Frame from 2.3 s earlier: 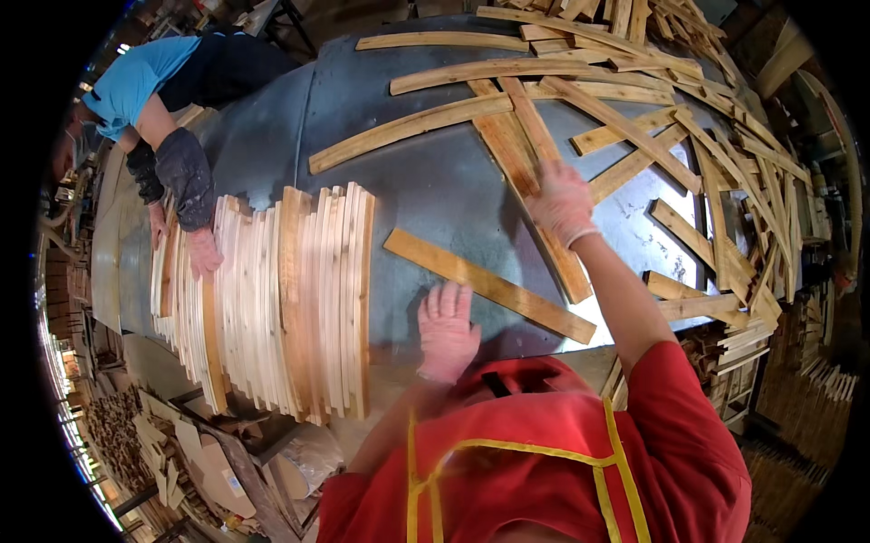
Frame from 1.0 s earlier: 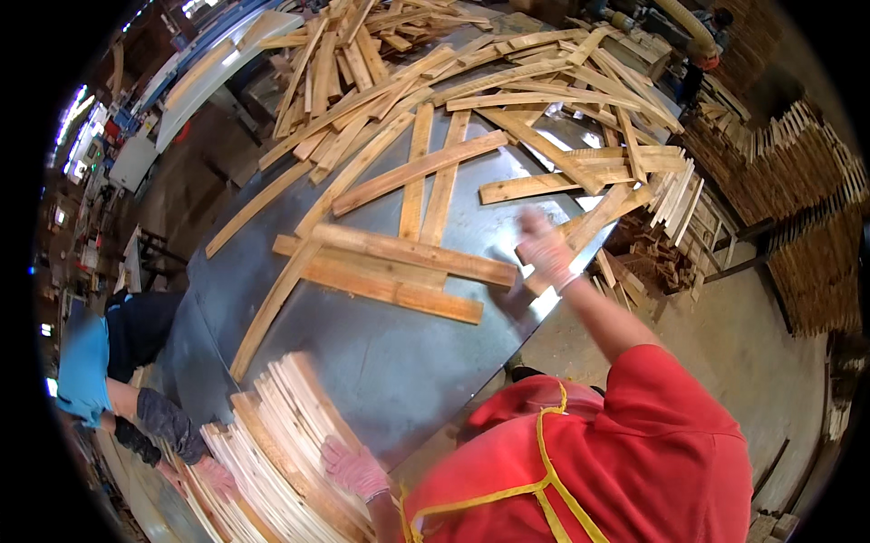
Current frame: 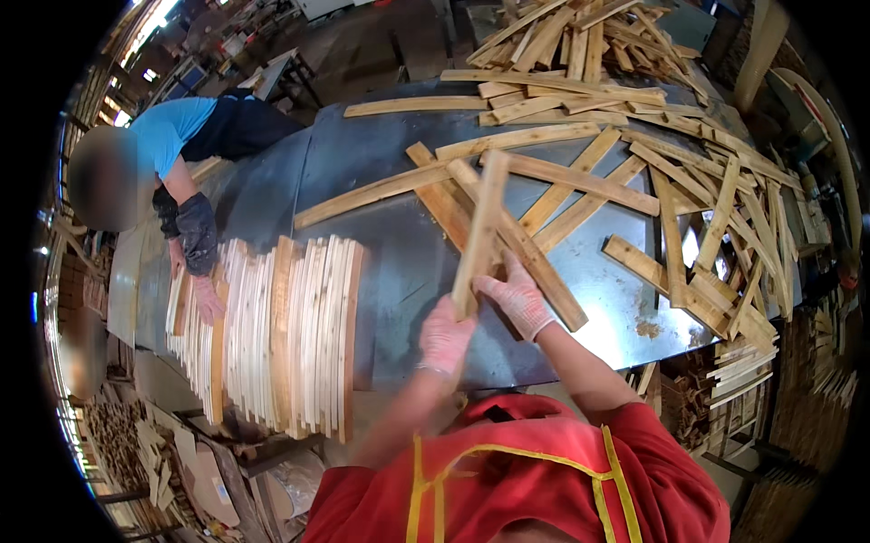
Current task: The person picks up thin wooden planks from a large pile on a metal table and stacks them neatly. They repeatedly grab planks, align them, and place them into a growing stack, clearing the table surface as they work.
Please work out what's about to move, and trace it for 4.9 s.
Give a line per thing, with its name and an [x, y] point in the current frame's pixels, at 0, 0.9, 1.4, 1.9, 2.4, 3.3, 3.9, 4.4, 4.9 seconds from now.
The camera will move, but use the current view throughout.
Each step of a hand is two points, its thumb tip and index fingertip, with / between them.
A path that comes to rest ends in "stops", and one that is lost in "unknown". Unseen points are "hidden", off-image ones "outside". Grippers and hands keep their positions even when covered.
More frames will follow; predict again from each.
wide orange-brown plank: [459, 231] [459, 231] [459, 231] [459, 231] [440, 238] [378, 302] hidden hidden hidden
long brown plank: [519, 244] [519, 244] [519, 244] [519, 244] [519, 244] [443, 247] [392, 275] hidden hidden
pale wooden plank: [481, 231] [358, 304] hidden hidden hidden hidden hidden hidden hidden
long tan plank: [374, 193] [374, 193] [374, 197] [407, 237] [392, 300] hidden hidden hidden hidden
reddish wooden plank: [571, 179] [571, 179] [571, 179] [571, 179] [571, 179] [571, 179] [547, 186] [411, 284] [385, 302]
left hand: [480, 317]/[464, 299] [396, 337]/[373, 308] [376, 345]/[370, 315] [382, 336]/[374, 317] [390, 339]/[379, 311] [387, 342]/[374, 308] [397, 329]/[380, 299] [419, 340]/[399, 313] [391, 357]/[366, 326]
right hand: [482, 280]/[499, 256] [396, 383]/[394, 369] [414, 200]/[406, 181] [428, 294]/[434, 272] [482, 321]/[495, 287] [450, 294]/[459, 265] [555, 196]/[553, 170] [409, 312]/[417, 305] [573, 231]/[569, 215]

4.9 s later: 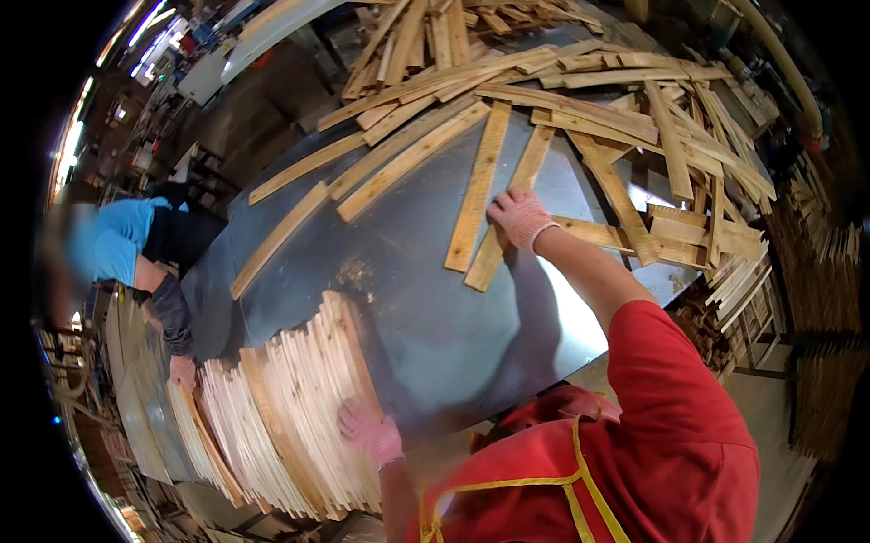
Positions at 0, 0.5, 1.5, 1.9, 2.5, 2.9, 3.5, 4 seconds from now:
tan wooden plank: [510, 206] [502, 315] hidden hidden hidden hidden hidden hidden
golden wooden plank: [478, 183] [478, 183] [399, 389] [388, 404] hidden hidden hidden hidden
knotty yellow plank: [612, 238] [581, 229] [457, 209] stops
bark-edged plank: hidden hidden hidden hidden [294, 410] [421, 351] [354, 400] [284, 436]
left hand: [385, 419]/[349, 401] [498, 376]/[469, 343] [415, 481]/[420, 483] [397, 487]/[406, 477] [424, 502]/[419, 499] [441, 504]/[442, 491] [339, 495]/[313, 491] [335, 489]/[302, 480]
right hand: [506, 227]/[496, 212] [584, 248]/[580, 215] [381, 368]/[384, 357] [383, 359]/[372, 334] [309, 373]/[294, 365] [437, 359]/[440, 342] [364, 407]/[366, 386] [308, 470]/[311, 456]

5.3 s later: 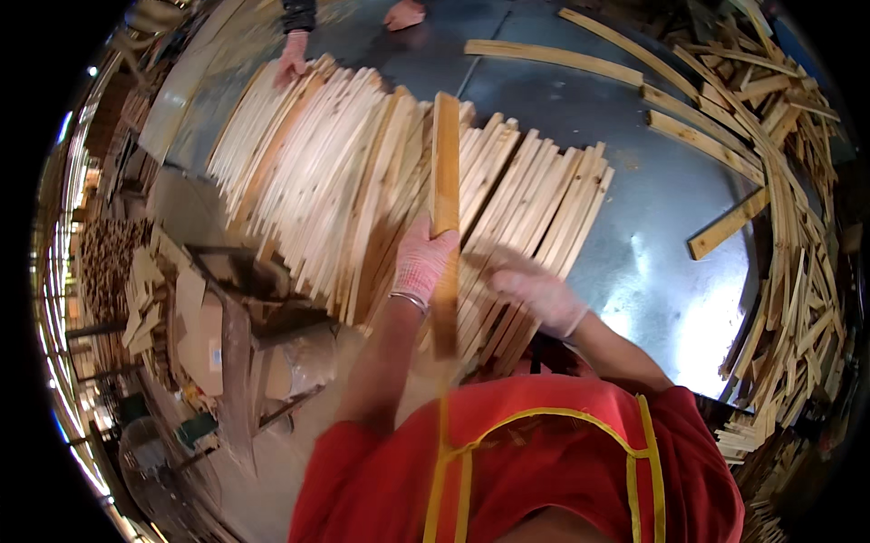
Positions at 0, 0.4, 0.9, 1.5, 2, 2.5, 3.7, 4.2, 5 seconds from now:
knotty yellow plank: [729, 223] [729, 223] [729, 223] [729, 223] [729, 223] [729, 223] [729, 223] [728, 232] [636, 247]
orange-edged plank: [446, 217] [389, 219] stops
left hand: [455, 233]/[447, 222] [383, 299]/[375, 275] [435, 365]/[426, 347] [588, 292]/[569, 268] [393, 223]/[375, 197] [523, 237]/[482, 214] [479, 314]/[480, 276] [580, 333]/[594, 301] [587, 314]/[577, 306]
right hand: [499, 280]/[484, 251] [591, 263]/[615, 247] [567, 248]/[584, 234] [665, 188]/[657, 162] [568, 282]/[583, 262] [561, 229]/[579, 219] [550, 276]/[559, 266] [690, 247]/[691, 221] [717, 215]/[718, 214]

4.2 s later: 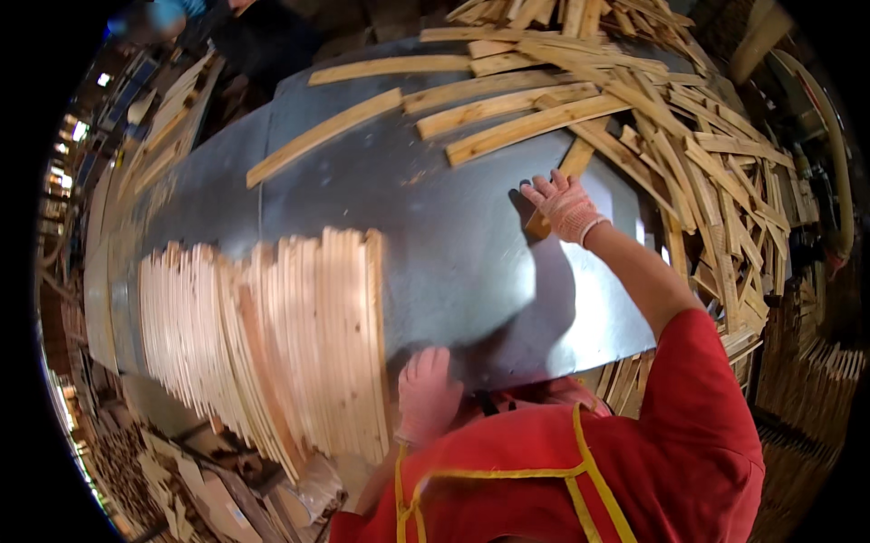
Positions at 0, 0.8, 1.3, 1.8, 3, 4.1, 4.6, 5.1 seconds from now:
knotty yellow plank: [563, 181] [452, 279] [408, 302] hidden hidden hidden hidden hidden
tan wooden plank: hidden [513, 134] [417, 287] [394, 322] hidden hidden hidden hidden
reddish-brown plank: hidden [667, 145] [667, 145] [644, 142] [436, 309] [409, 339] hidden hidden
pale pinkish plank: hidden [665, 262] [665, 262] [665, 262] [546, 266] [488, 256] [446, 340] hidden
rough brown plank: hidden hidden hidden hidden hidden [632, 282] [461, 303] [429, 320]
left hand: [454, 383]/[447, 351] [462, 356]/[452, 351] [428, 349]/[397, 334] [457, 345]/[425, 312] [450, 390]/[416, 368] [514, 329]/[489, 298] [470, 388]/[445, 365] [468, 390]/[447, 361]
right hand: [539, 219]/[524, 193] [547, 168]/[552, 164] [468, 371]/[465, 346] [650, 194]/[635, 197] [525, 263]/[520, 232] [656, 310]/[655, 267] [455, 326]/[467, 308] [649, 239]/[676, 222]

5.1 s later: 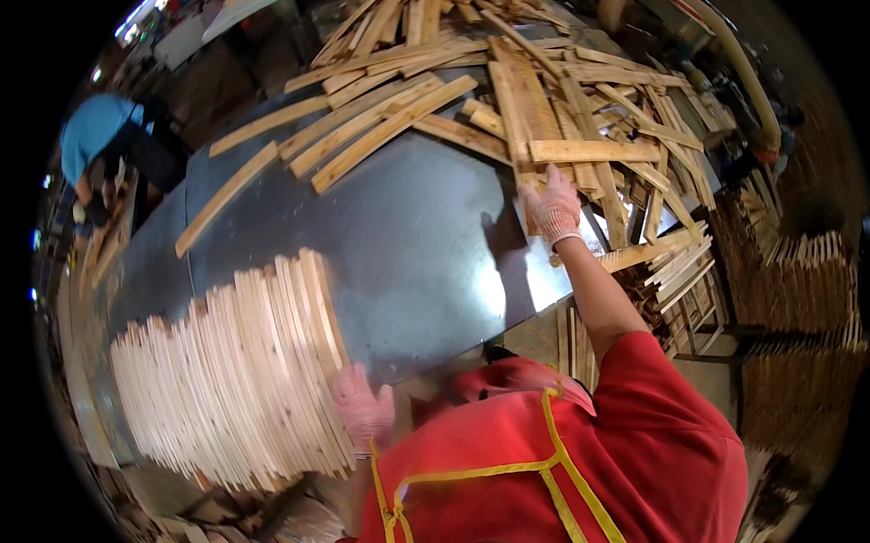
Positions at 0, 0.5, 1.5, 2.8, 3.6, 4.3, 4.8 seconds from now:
light brown plank: [519, 143] [439, 256] [349, 355] hidden hidden hidden hidden
orange bark-edged plank: hidden hidden [440, 294] [297, 378] [253, 395] stops
brown bark-edged plank: hidden hidden hidden [503, 187] [429, 303] [308, 351] [248, 379]
left hand: [386, 389]/[358, 365] [460, 299]/[420, 265] [367, 436]/[339, 431] [322, 433]/[314, 422] [392, 389]/[373, 364] [329, 372]/[309, 350] [278, 422]/[253, 418]
right hand: [512, 195]/[538, 169] [577, 262]/[587, 245] [456, 369]/[451, 359] [521, 199]/[510, 172] [396, 255]/[407, 256] [406, 356]/[391, 346] [432, 168]/[401, 138]

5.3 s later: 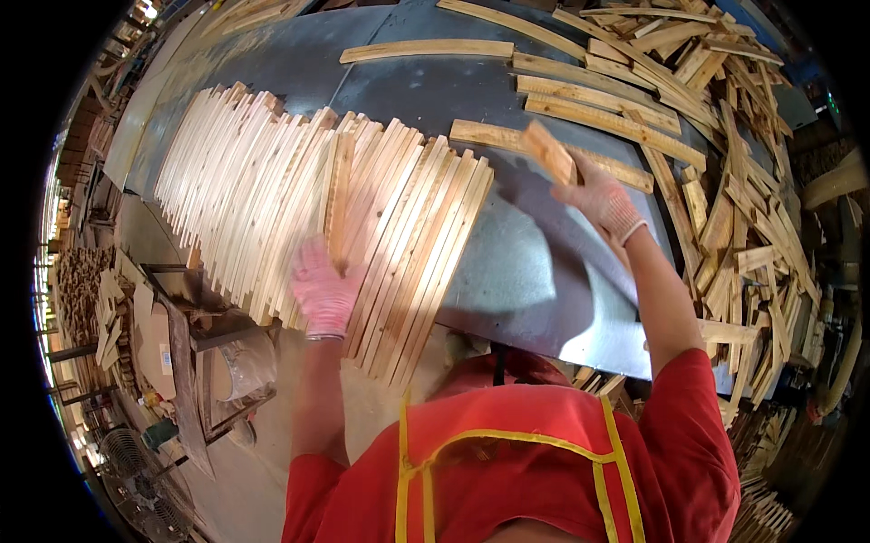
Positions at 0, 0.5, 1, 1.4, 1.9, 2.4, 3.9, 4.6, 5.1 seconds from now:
light reddish plank: [578, 190] [465, 243] [463, 257] hidden hidden hidden hidden hidden hidden
knotty tan plank: [551, 152] [551, 152] [520, 159] hidden hidden hidden hidden hidden hidden
pale wooden plank: [720, 333] [720, 333] [720, 333] [720, 333] [714, 333] [662, 235] [484, 236] [463, 251] [463, 251]
pair of tan planks: hidden hidden hidden hidden hidden hidden [755, 264] [730, 256] [555, 286]
left hand: [357, 270]/[321, 238] [451, 307]/[442, 267] [356, 286]/[324, 261] [364, 283]/[337, 255] [380, 277]/[369, 239] [602, 316]/[591, 275] [490, 298]/[491, 261] [586, 300]/[589, 262] [517, 330]/[507, 299]
right hand: [557, 185]/[568, 153] [509, 189]/[519, 170] [544, 200]/[548, 190] [372, 293]/[368, 283] [650, 324]/[636, 330] [615, 338]/[614, 315] [678, 184]/[685, 172] [734, 250]/[737, 249] [548, 327]/[574, 299]

